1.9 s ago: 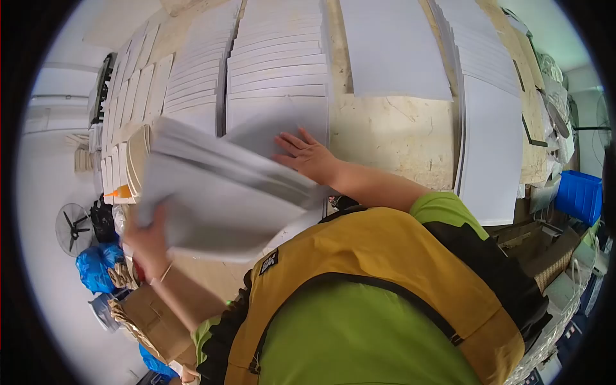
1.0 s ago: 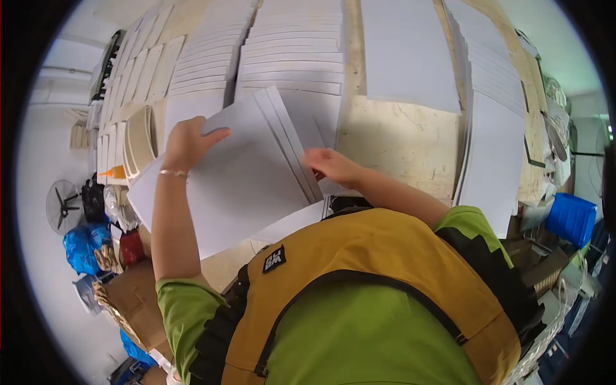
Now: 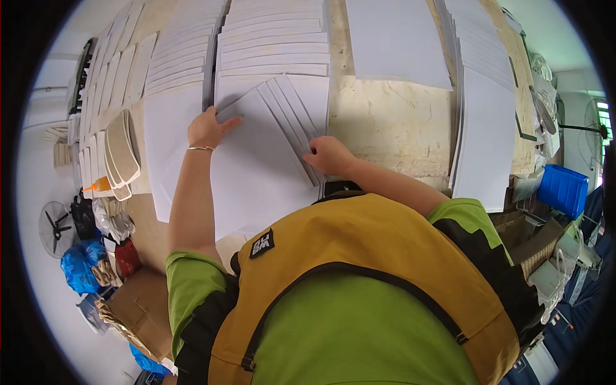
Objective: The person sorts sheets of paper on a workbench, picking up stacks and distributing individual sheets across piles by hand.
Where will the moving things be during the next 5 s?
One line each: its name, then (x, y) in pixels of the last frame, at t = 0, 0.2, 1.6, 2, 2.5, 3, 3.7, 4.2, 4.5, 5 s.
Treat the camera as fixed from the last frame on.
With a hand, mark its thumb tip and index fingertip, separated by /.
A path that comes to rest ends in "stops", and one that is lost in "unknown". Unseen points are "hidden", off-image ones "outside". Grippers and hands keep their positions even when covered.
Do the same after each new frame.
fanned bunch of white sheets: (260, 162) (258, 161) outside (408, 49) (415, 42) (412, 41) (415, 38) (399, 43) stops
thick staggered stack of white sheets: (306, 89) (306, 89) (306, 89) (306, 89) (306, 89) (306, 89) (306, 89) (306, 89) (306, 89) (235, 170)
left hand: (235, 119)/(214, 120) (235, 119)/(215, 118) outside (364, 24)/(349, 23) (364, 14)/(347, 14) (361, 20)/(338, 15) (371, 26)/(350, 9) (334, 104)/(312, 74) (307, 159)/(270, 146) (303, 165)/(269, 150)
right hand: (306, 157)/(316, 155) (306, 156)/(316, 156) (464, 33)/(455, 16) (433, 80)/(432, 79) (443, 63)/(445, 62) (442, 64)/(448, 56) (442, 70)/(452, 59) (400, 66)/(399, 60) (313, 111)/(320, 101) (295, 114)/(300, 104)

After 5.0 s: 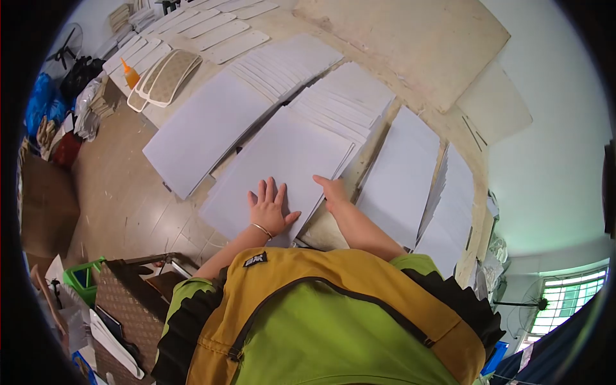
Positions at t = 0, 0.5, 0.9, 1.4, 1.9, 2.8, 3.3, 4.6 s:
thick staggered stack of white sheets: (279, 168) (275, 125) (247, 153) (270, 149) (259, 92) stops
fanned bunch of white sheets: hidden hidden hidden hidden (293, 157) (287, 154) (288, 154) (279, 146)
left hand: (294, 211)/(281, 184) (227, 158)/(227, 143) (233, 174)/(231, 175) (249, 185)/(246, 194) (272, 124)/(267, 96) (288, 122)/(277, 109) (289, 121)/(277, 108) (292, 173)/(312, 149)
right hand: (313, 176)/(318, 174) (339, 154)/(342, 128) (298, 146)/(305, 123) (329, 191)/(337, 184) (336, 205)/(331, 190) (319, 190)/(320, 198) (323, 188)/(323, 196) (322, 187)/(328, 186)

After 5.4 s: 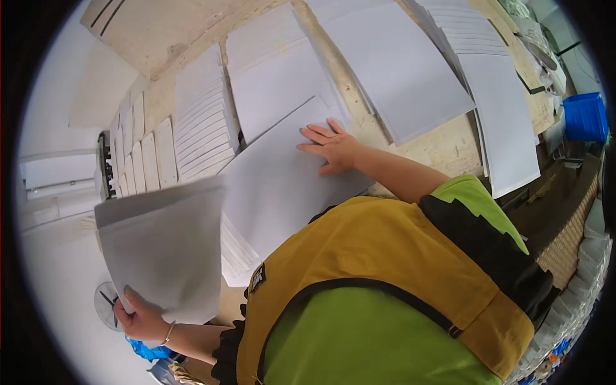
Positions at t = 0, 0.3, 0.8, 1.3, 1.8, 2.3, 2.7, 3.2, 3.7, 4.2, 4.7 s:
fanned bunch of white sheets: (164, 252) (240, 195) (293, 171) (294, 172) (296, 173) (275, 180) (133, 264) (271, 188) (287, 179) (291, 184) (292, 184)
left hand: (122, 284)/(121, 288) (178, 180)/(167, 190) (271, 135)/(247, 136) (272, 137)/(250, 143) (285, 152)/(265, 128) (220, 173)/(202, 169) (103, 295)/(100, 303) (256, 151)/(231, 144) (272, 149)/(247, 145) (277, 157)/(256, 136) (280, 161)/(259, 137)
right hand: (318, 171)/(301, 148) (322, 162)/(311, 152) (348, 167)/(353, 167) (351, 165)/(354, 166) (350, 167)/(355, 158) (327, 177)/(314, 158) (325, 180)/(313, 157) (333, 170)/(333, 172) (342, 177)/(346, 179) (347, 167)/(353, 164) (334, 176)/(341, 170)

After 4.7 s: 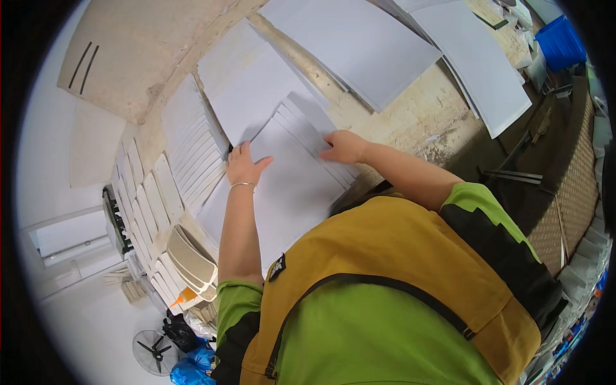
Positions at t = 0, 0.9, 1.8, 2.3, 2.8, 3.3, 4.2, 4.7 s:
fanned bunch of white sheets: (287, 178) (175, 265) outside (381, 52) (375, 52) (374, 54) (374, 57) (373, 59)
left hand: (271, 160)/(246, 143) (129, 317)/(124, 322) outside/(137, 40) (330, 53)/(331, 61) (325, 50)/(327, 59) (323, 50)/(322, 62) (291, 145)/(270, 132) (302, 200)/(265, 189)
right hand: (324, 158)/(330, 151) (321, 199)/(294, 179) outside (404, 22)/(402, 16) (397, 24)/(396, 21) (397, 27)/(398, 21) (379, 21)/(385, 14) (293, 149)/(286, 135)

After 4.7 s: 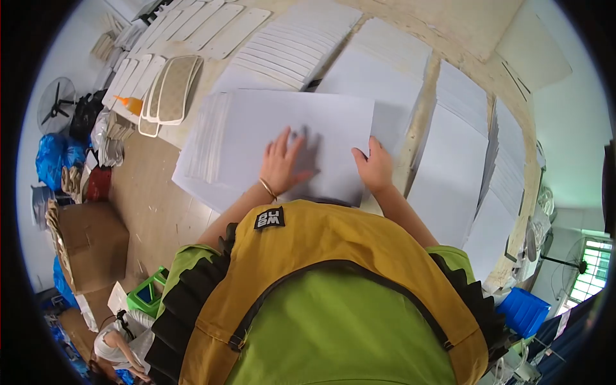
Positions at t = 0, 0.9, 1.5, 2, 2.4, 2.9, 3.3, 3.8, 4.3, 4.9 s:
fanned bunch of white sheets: hidden (317, 165) (298, 146) (306, 144) (297, 143) (304, 153) (265, 146) (239, 127) (294, 147) (299, 146)
left hand: (309, 178)/(304, 139) (301, 158)/(284, 138) (297, 118)/(280, 105) (301, 114)/(286, 97) (306, 171)/(327, 139) (299, 120)/(294, 94) (209, 105)/(195, 109) (182, 87)/(161, 86) (307, 111)/(288, 98) (302, 118)/(296, 91)
right hand: (355, 150)/(364, 138) (344, 144)/(331, 134) (339, 166)/(344, 175) (340, 167)/(345, 177) (348, 167)/(358, 170) (338, 185)/(341, 181) (318, 175)/(323, 150) (320, 165)/(326, 149) (334, 168)/(336, 178) (336, 170)/(343, 175)

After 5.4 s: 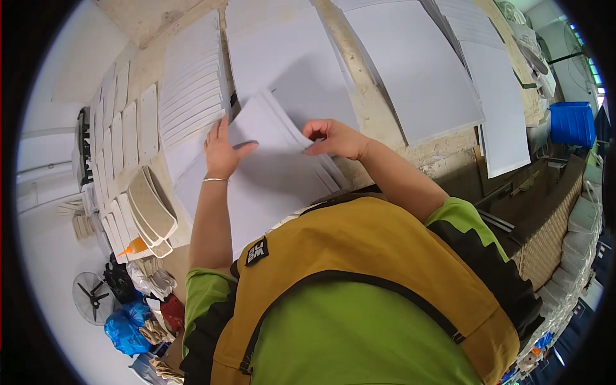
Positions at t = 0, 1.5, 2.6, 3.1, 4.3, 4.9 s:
fanned bunch of white sheets: (268, 159) (140, 303) (253, 170) (253, 171) (108, 253) outside
left hand: (252, 143)/(225, 117) (99, 345)/(93, 353) (238, 138)/(216, 131) (228, 147)/(211, 132) (111, 332)/(110, 331) outside
right hand: (308, 150)/(305, 142) (295, 169)/(281, 149) (307, 165)/(318, 168) (314, 161)/(322, 146) (295, 185)/(270, 160) (487, 77)/(478, 57)

